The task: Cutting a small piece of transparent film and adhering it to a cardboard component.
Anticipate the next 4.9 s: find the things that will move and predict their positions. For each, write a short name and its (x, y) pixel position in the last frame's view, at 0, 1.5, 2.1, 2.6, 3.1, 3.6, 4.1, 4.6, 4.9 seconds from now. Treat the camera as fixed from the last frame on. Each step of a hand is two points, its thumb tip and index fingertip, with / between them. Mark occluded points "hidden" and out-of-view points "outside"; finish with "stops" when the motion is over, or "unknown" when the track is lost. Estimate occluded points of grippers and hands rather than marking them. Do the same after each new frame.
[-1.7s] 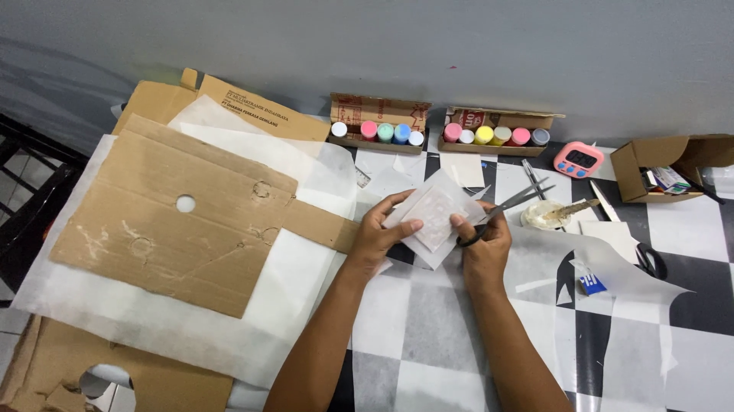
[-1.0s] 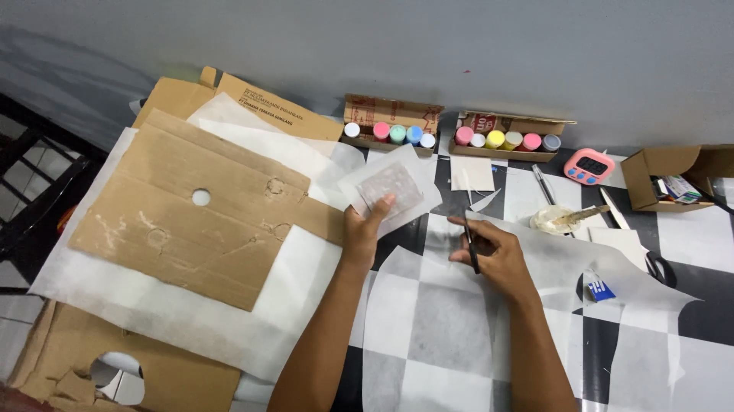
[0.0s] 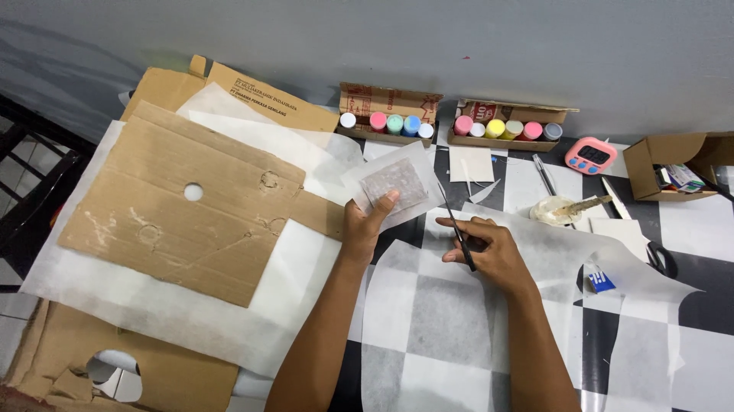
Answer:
small translucent film square: (392, 188) (397, 190) (402, 192) (408, 194) (414, 199) (415, 199) (393, 188) (438, 221) (439, 221)
small cardboard square with blue stripes: (393, 189) (398, 191) (403, 194) (407, 197) (414, 200) (413, 201) (393, 190) (437, 222) (438, 220)
black-handled scissors: (456, 229) (459, 226) (460, 227) (462, 225) (465, 226) (466, 221) (469, 218) (491, 213) (488, 217)
left hand: (398, 195)/(391, 177) (403, 197)/(396, 177) (408, 199)/(401, 180) (412, 200)/(406, 184) (416, 202)/(412, 186) (417, 202)/(412, 186) (397, 194)/(391, 182) (437, 235)/(435, 222) (437, 221)/(433, 212)
right hand: (438, 259)/(440, 223) (441, 254)/(444, 219) (442, 251)/(448, 220) (445, 246)/(451, 220) (445, 250)/(452, 222) (447, 245)/(459, 211) (444, 242)/(454, 207) (449, 231)/(461, 221) (449, 234)/(462, 222)

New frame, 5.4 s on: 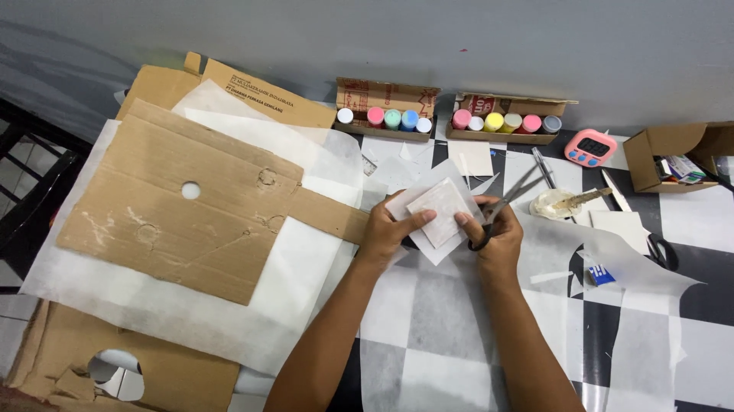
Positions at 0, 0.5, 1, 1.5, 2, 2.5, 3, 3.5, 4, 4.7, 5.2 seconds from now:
small translucent film square: (437, 212) (434, 207) (433, 208) (384, 179) (389, 181) (390, 182) (389, 181) (391, 183) (395, 184) (402, 189) (403, 189)
small cardboard square with blue stripes: (439, 212) (435, 209) (433, 209) (384, 183) (390, 185) (391, 186) (390, 186) (393, 188) (397, 189) (404, 193) (404, 194)
black-handled scissors: (498, 208) (491, 208) (490, 208) (454, 227) (451, 228) (451, 226) (452, 225) stops
left hand: (438, 218)/(430, 198) (437, 210)/(437, 200) (441, 212)/(440, 202) (386, 186)/(382, 169) (393, 189)/(386, 169) (393, 189)/(388, 169) (393, 188)/(385, 168) (396, 190)/(390, 172) (399, 191)/(394, 174) (405, 196)/(399, 177) (405, 196)/(400, 177)
right hand: (456, 214)/(474, 201) (444, 213)/(464, 201) (444, 215)/(463, 201) (436, 255)/(439, 222) (431, 257)/(434, 223) (431, 258)/(435, 224) (433, 254)/(437, 223) (434, 255)/(437, 223) (434, 249)/(438, 219) (436, 251)/(443, 224) (437, 249)/(446, 224)

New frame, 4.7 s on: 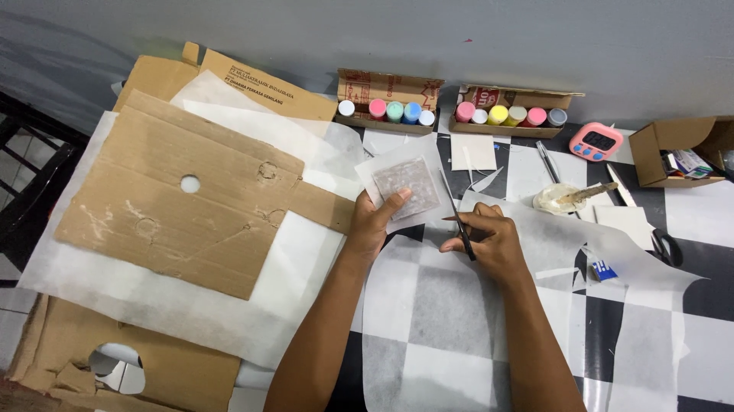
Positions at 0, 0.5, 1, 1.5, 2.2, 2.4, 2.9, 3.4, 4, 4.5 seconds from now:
small translucent film square: (405, 184) (406, 185) (410, 187) (415, 191) (418, 193) (418, 194) (421, 196) (423, 198) (426, 199) (420, 195)
small cardboard square with blue stripes: (406, 189) (407, 189) (411, 192) (417, 195) (419, 198) (419, 198) (423, 201) (425, 201) (427, 204) (421, 198)
black-handled scissors: (459, 219) (458, 218) (461, 215) (462, 214) (463, 213) (463, 212) (466, 212) (468, 212) (469, 212) (492, 204)
left hand: (407, 191)/(402, 172) (408, 192)/(402, 172) (413, 193)/(408, 176) (417, 197)/(414, 181) (419, 201)/(419, 186) (421, 201)/(419, 186) (425, 203)/(425, 188) (426, 208)/(428, 191) (429, 208)/(431, 192) (424, 200)/(423, 189)
right hand: (438, 247)/(446, 220) (439, 245)/(448, 220) (442, 241)/(453, 221) (442, 241)/(453, 219) (443, 239)/(453, 219) (446, 237)/(456, 218) (447, 237)/(457, 218) (445, 238)/(456, 218) (447, 237)/(459, 217) (449, 222)/(462, 199)

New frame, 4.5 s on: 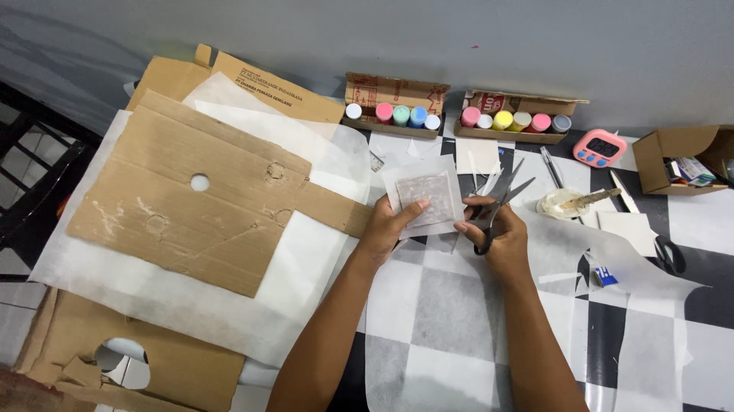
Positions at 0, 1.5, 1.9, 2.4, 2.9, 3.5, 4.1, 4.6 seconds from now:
small translucent film square: (424, 197) (427, 198) (456, 193) (430, 201) (446, 212) (485, 190) (494, 225) (463, 211)
small cardboard square with blue stripes: (425, 200) (430, 201) (453, 189) (426, 205) (442, 212) (433, 202) (426, 196) (426, 213)
black-handled scissors: (495, 207) (509, 203) (500, 219) (446, 237) (510, 212) (536, 207) (546, 206) (531, 207)
left hand: (429, 201)/(428, 191) (428, 192)/(430, 190) (437, 199)/(417, 162) (433, 206)/(434, 196) (447, 220)/(443, 211) (433, 205)/(422, 200) (429, 192)/(421, 186) (417, 203)/(418, 195)
right hand: (452, 224)/(465, 201) (462, 219)/(474, 197) (470, 208)/(494, 190) (449, 223)/(452, 209) (469, 211)/(490, 195) (493, 201)/(514, 191) (522, 224)/(524, 193) (492, 209)/(505, 193)

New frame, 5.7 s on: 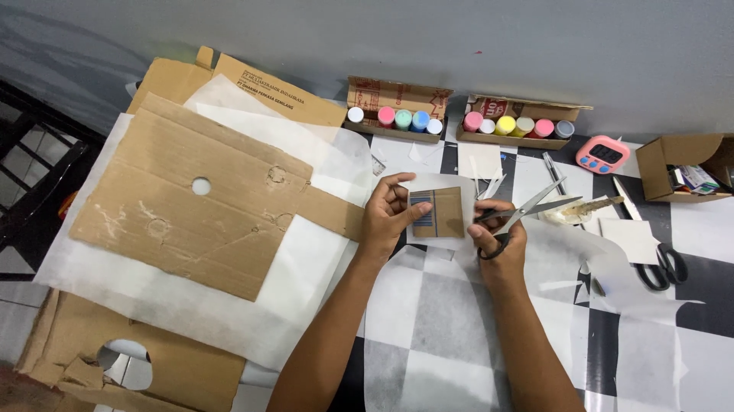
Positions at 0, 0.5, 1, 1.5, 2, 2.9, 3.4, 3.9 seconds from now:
small translucent film square: (443, 209) (448, 212) (445, 212) (445, 213) (446, 216) (407, 186) (400, 184) (416, 194)
small cardboard square with blue stripes: (437, 213) (445, 215) (443, 215) (443, 215) (443, 217) (408, 189) (402, 186) (415, 197)
black-handled scissors: (514, 216) (510, 215) (511, 214) (510, 213) (510, 214) (509, 215) (470, 213) (457, 257)
left hand: (427, 205)/(411, 177) (442, 214)/(440, 198) (439, 211)/(440, 209) (442, 216)/(443, 208) (439, 214)/(443, 208) (402, 184)/(407, 180) (394, 179)/(400, 176) (414, 190)/(418, 191)
right hand: (469, 222)/(481, 203) (466, 222)/(483, 207) (461, 223)/(478, 204) (463, 226)/(481, 204) (461, 230)/(481, 204) (478, 217)/(492, 202) (445, 227)/(476, 202) (439, 268)/(449, 236)

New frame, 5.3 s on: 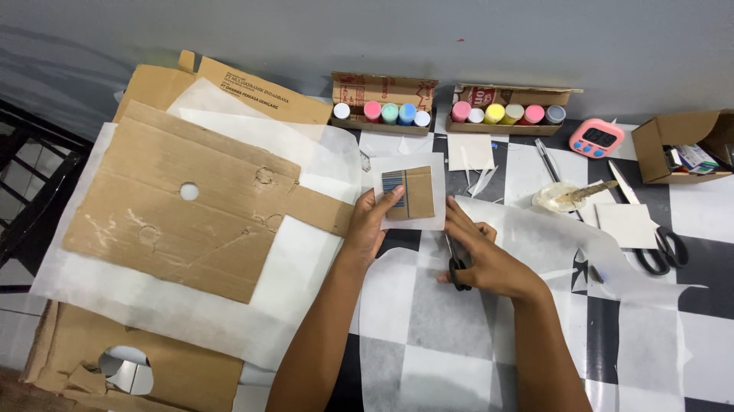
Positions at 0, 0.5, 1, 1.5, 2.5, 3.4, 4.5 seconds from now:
small translucent film square: (408, 191) (407, 188) (408, 189) (425, 201) (428, 204) stops
small cardboard square with blue stripes: (408, 193) (407, 191) (408, 191) (422, 202) (425, 206) stops
black-handled scissors: (454, 257) (452, 241) (457, 226) (464, 238) stops
left hand: (399, 186)/(405, 183) (399, 185)/(405, 180) (400, 185)/(405, 180) (419, 189)/(425, 197) (424, 200)/(429, 201) (425, 207)/(429, 202) (430, 206)/(429, 208)
right hand: (433, 284)/(427, 224) (451, 267)/(454, 257) (468, 238)/(459, 228) (428, 209)/(444, 187) (437, 208)/(447, 197) (434, 213)/(447, 197) (533, 168)/(528, 174)

